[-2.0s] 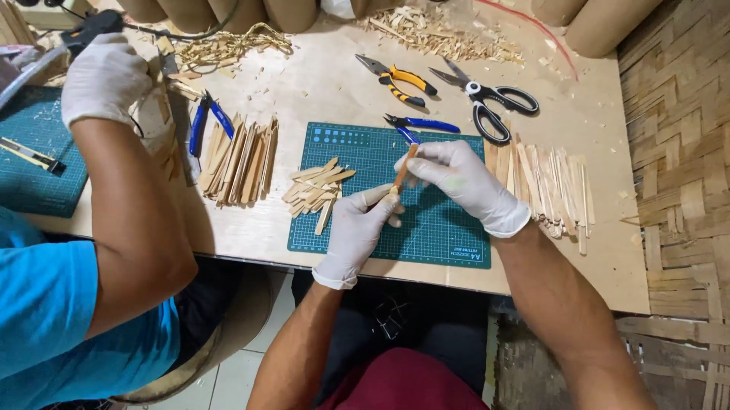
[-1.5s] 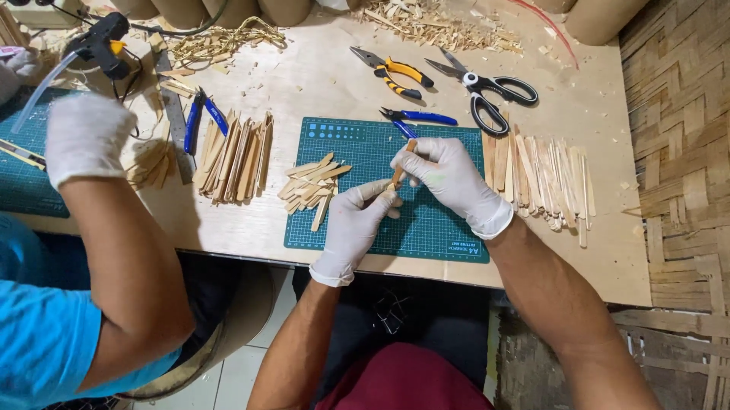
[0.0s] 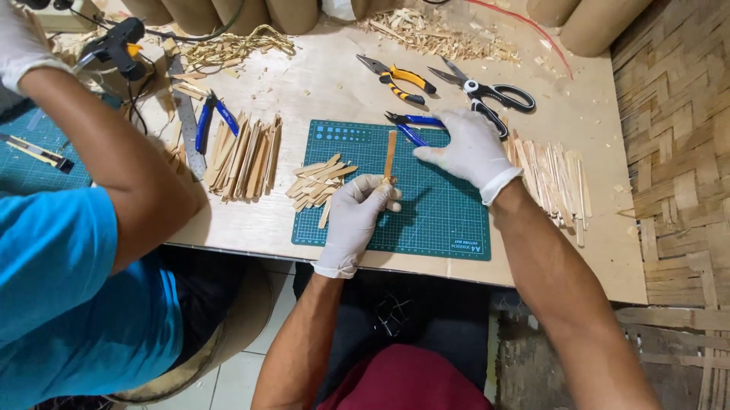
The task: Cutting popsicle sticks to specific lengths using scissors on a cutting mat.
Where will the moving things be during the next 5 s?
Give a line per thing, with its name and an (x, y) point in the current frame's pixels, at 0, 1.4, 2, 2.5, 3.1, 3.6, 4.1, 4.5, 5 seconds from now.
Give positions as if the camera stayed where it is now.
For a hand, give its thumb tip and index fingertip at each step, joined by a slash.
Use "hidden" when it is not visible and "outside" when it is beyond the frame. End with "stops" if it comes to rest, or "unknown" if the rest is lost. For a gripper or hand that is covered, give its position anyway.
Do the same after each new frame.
blue-handled flush cutters: (411, 124) (465, 113) (443, 124) (416, 180) (395, 184) stops
orange-brown popsicle stick: (389, 159) (426, 162) (409, 165) (365, 158) (370, 163) stops
short pointed pale stick piece: (386, 182) (401, 196) (401, 206) stops
left hand: (391, 186)/(395, 183) (407, 185)/(405, 177) (396, 184)/(398, 180) (354, 171)/(355, 169) stops
right hand: (416, 152)/(435, 115) (425, 140)/(435, 127) (407, 163)/(410, 140) (415, 201)/(408, 187) (399, 202)/(397, 188) (393, 199)/(395, 188) (397, 198)/(398, 190) (400, 195)/(397, 190) (397, 190)/(394, 185)

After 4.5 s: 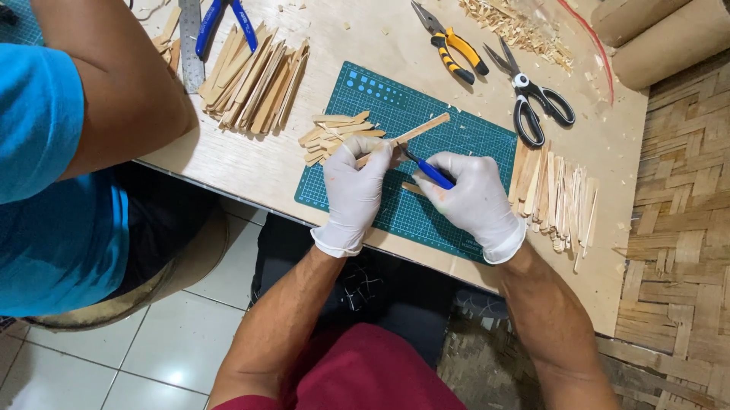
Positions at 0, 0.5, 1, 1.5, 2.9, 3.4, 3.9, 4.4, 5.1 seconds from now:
blue-handled flush cutters: (429, 170) (429, 167) (426, 166) (423, 165) (423, 154) (452, 160) stops
orange-brown popsicle stick: (405, 138) (408, 135) (402, 135) (404, 138) (408, 129) (428, 141) (441, 155) stops
left hand: (392, 140)/(394, 144) (394, 142)/(393, 142) (386, 140)/(385, 136) (388, 137)/(386, 144) (381, 138)/(387, 132) (403, 155)/(401, 138) (424, 175)/(425, 164) (421, 175)/(422, 168) (406, 161)/(411, 144)
right hand: (424, 178)/(422, 172) (423, 173)/(422, 166) (410, 180)/(417, 158) (409, 180)/(414, 157) (404, 175)/(420, 127) (455, 138)/(450, 127) (447, 137)/(436, 156) (439, 138)/(437, 156) (418, 153)/(418, 151)

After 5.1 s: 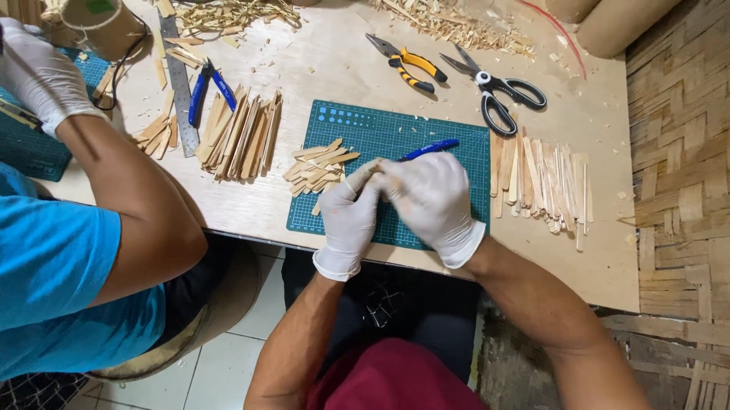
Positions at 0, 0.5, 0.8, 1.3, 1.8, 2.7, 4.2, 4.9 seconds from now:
black and white scissors: (488, 83) (488, 83) (488, 83) (491, 87) (492, 89) (488, 276) (457, 256) (462, 250)
orange-brown popsicle stick: (408, 164) (408, 162) (405, 158) (400, 151) (400, 157) (429, 191) (451, 212) (455, 216)
left hand: (379, 175)/(380, 159) (398, 186)/(403, 176) (388, 179)/(392, 169) (395, 182)/(394, 166) (386, 181)/(392, 173) (406, 208)/(413, 214) (433, 219)/(440, 233) (442, 221)/(442, 235)
right hand: (379, 168)/(381, 165) (402, 144)/(406, 169) (390, 173)/(381, 161) (496, 98)/(511, 90) (496, 122)/(517, 103) (479, 297)/(464, 298) (453, 284)/(466, 307) (459, 274)/(457, 297)

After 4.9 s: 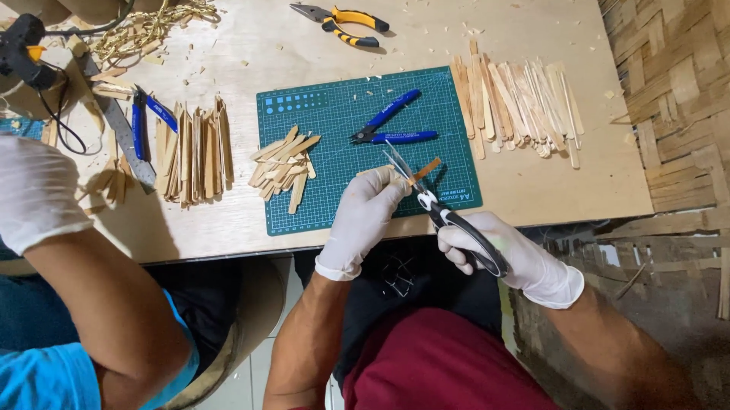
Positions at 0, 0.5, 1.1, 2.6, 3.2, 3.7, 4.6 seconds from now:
black and white scissors: (433, 207) (432, 213) (431, 216) (422, 215) (439, 219) (431, 125) (385, 114)
orange-brown popsicle stick: (419, 174) (418, 179) (419, 183) (425, 182) (400, 178) (384, 162) (360, 159)
left hand: (406, 184)/(411, 198) (407, 188)/(413, 199) (410, 187)/(413, 200) (414, 186)/(416, 201) (399, 178)/(411, 184) (390, 172)/(390, 160) (367, 165)/(364, 154)
right hand: (440, 232)/(446, 255) (436, 240)/(439, 259) (435, 243)/(436, 262) (426, 244)/(419, 253) (434, 251)/(442, 266) (410, 171)/(412, 139) (370, 155)/(375, 132)

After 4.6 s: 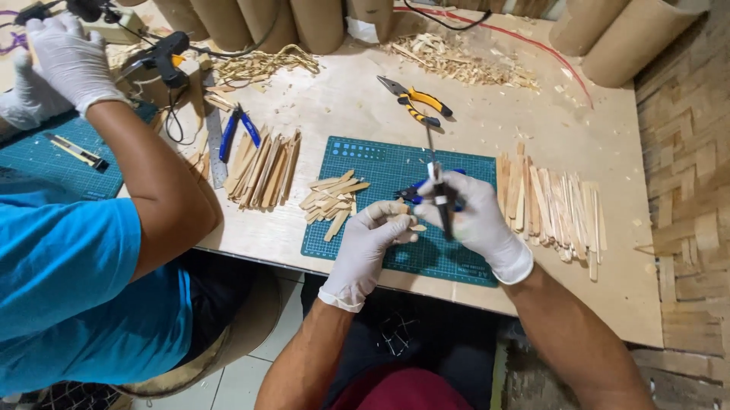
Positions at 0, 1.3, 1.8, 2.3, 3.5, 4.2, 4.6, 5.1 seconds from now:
black and white scissors: (437, 182) (417, 212) (416, 212) (418, 208) (472, 156) (465, 162) (429, 200) (428, 202)
orange-brown popsicle stick: (403, 212) (379, 190) (381, 195) (380, 192) (418, 196) (428, 189) (393, 173) (391, 178)
left hand: (408, 218)/(407, 209) (391, 201)/(384, 185) (388, 202)/(383, 186) (388, 201)/(384, 187) (415, 204)/(417, 204) (425, 194)/(430, 186) (392, 180)/(399, 171) (391, 183)/(394, 179)
right hand: (413, 211)/(423, 194) (407, 245)/(427, 249) (409, 247)/(434, 252) (415, 241)/(441, 252) (439, 193)/(447, 178) (437, 198)/(441, 190) (418, 231)/(430, 237) (419, 234)/(432, 240)

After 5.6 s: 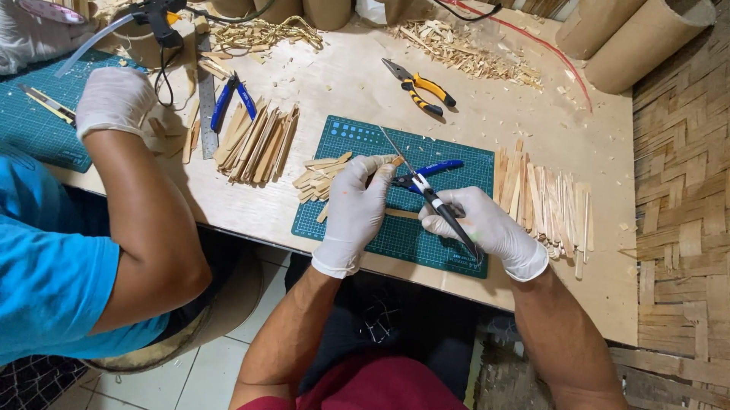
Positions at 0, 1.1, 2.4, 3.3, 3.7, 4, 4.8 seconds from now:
black and white scissors: (427, 190) (494, 142) (628, 114) (501, 136) (487, 143) (480, 148) (470, 148)
orange-brown popsicle stick: (395, 163) (436, 178) hidden hidden hidden hidden hidden
tan popsicle stick: hidden hidden (529, 131) (461, 169) (455, 173) (453, 176) (453, 168)
left hand: (393, 168)/(396, 166) (432, 181)/(434, 181) (430, 173)/(439, 153) (438, 175)/(443, 162) (448, 183)/(453, 174) (448, 184)/(453, 169) (445, 176)/(446, 172)
right hand: (418, 223)/(430, 230) (446, 181)/(454, 168) (552, 134)/(570, 124) (471, 163)/(482, 149) (465, 165)/(471, 151) (460, 169)/(466, 152) (451, 174)/(461, 153)

